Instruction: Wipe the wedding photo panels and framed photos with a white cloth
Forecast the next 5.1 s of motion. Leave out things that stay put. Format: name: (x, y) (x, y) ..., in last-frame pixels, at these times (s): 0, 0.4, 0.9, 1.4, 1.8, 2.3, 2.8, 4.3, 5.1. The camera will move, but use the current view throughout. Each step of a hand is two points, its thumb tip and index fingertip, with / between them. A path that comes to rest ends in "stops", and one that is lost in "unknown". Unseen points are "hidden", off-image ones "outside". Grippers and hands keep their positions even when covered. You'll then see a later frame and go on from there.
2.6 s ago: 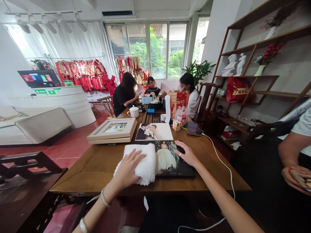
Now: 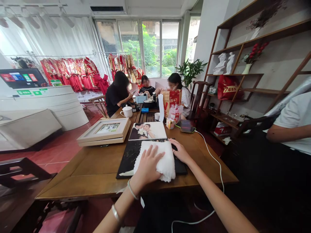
white folded cloth: (155, 161) (159, 150) (164, 165) (147, 144) (140, 166) (135, 150) (132, 166) (151, 161) (131, 162)
left hand: (159, 173)/(164, 153) (162, 157)/(166, 143) (173, 176)/(168, 155) (155, 148)/(152, 138) (141, 175)/(148, 155) (135, 157)/(142, 144) (128, 175)/(142, 156) (158, 169)/(158, 151) (132, 172)/(136, 154)

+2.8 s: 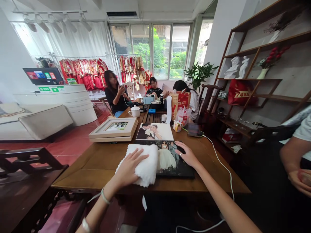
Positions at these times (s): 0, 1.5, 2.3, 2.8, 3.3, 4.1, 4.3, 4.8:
white folded cloth: (138, 164) (157, 161) (138, 161) (153, 147) (166, 166) (172, 170) (173, 171) (159, 152)
left hand: (134, 174)/(148, 156) (164, 170)/(165, 153) (138, 171)/(142, 153) (158, 153)/(159, 141) (172, 177)/(173, 159) (180, 185)/(182, 159) (178, 185)/(182, 160) (157, 157)/(167, 144)

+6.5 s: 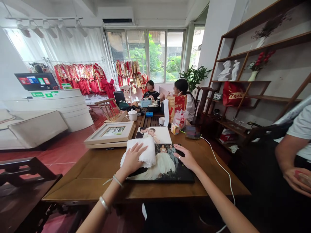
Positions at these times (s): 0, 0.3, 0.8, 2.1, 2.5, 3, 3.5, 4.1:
white folded cloth: (139, 153) (137, 171) (141, 153) (141, 171) (140, 158) (137, 175) (143, 149) (156, 164)
left hand: (137, 162)/(147, 147) (131, 187)/(147, 162) (140, 162)/(148, 147) (138, 188)/(150, 162) (141, 166)/(147, 150) (132, 192)/(146, 165) (144, 157)/(150, 145) (155, 176)/(164, 157)

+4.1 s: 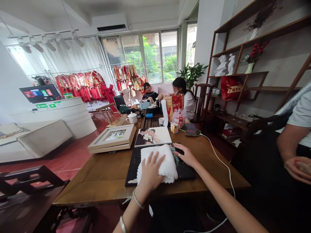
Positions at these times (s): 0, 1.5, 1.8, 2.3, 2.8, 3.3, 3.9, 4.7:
white folded cloth: (157, 164) (169, 171) (148, 156) (142, 173) (141, 152) (136, 173) (142, 150) (148, 148)
left hand: (158, 175)/(165, 156) (175, 184)/(176, 160) (152, 164)/(154, 149) (141, 187)/(150, 162) (145, 160)/(147, 147) (134, 188)/(143, 164) (146, 158)/(147, 145) (152, 155)/(153, 143)

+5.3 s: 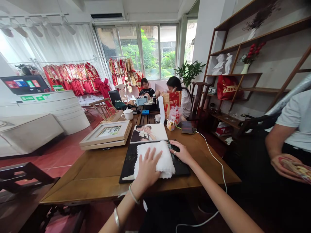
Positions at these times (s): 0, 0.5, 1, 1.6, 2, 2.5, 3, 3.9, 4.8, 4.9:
white folded cloth: (154, 160) (159, 151) (161, 151) (156, 168) (141, 146) (137, 169) (143, 146) (140, 151) (141, 153) (145, 147)
left hand: (156, 174)/(162, 153) (164, 161)/(166, 145) (167, 159)/(167, 143) (159, 181)/(165, 158) (145, 152)/(147, 141) (135, 184)/(145, 160) (150, 153)/(149, 141) (139, 159)/(147, 145) (144, 162)/(148, 147) (150, 155)/(152, 142)

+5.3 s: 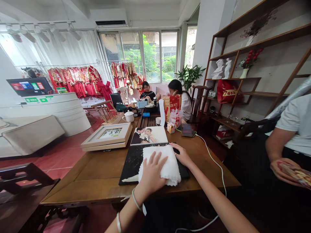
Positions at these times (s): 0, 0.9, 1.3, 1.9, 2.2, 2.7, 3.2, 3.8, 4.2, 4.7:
white folded cloth: (159, 165) (164, 168) (150, 148) (157, 154) (160, 149) (147, 167) (139, 158) (141, 159) (140, 154) (135, 158)
left hand: (162, 177)/(167, 156) (169, 182)/(172, 160) (156, 153)/(155, 141) (161, 164)/(164, 149) (163, 157)/(167, 145) (147, 178)/(155, 159) (141, 170)/(146, 153) (144, 172)/(148, 154) (144, 163)/(146, 149) (134, 170)/(141, 154)

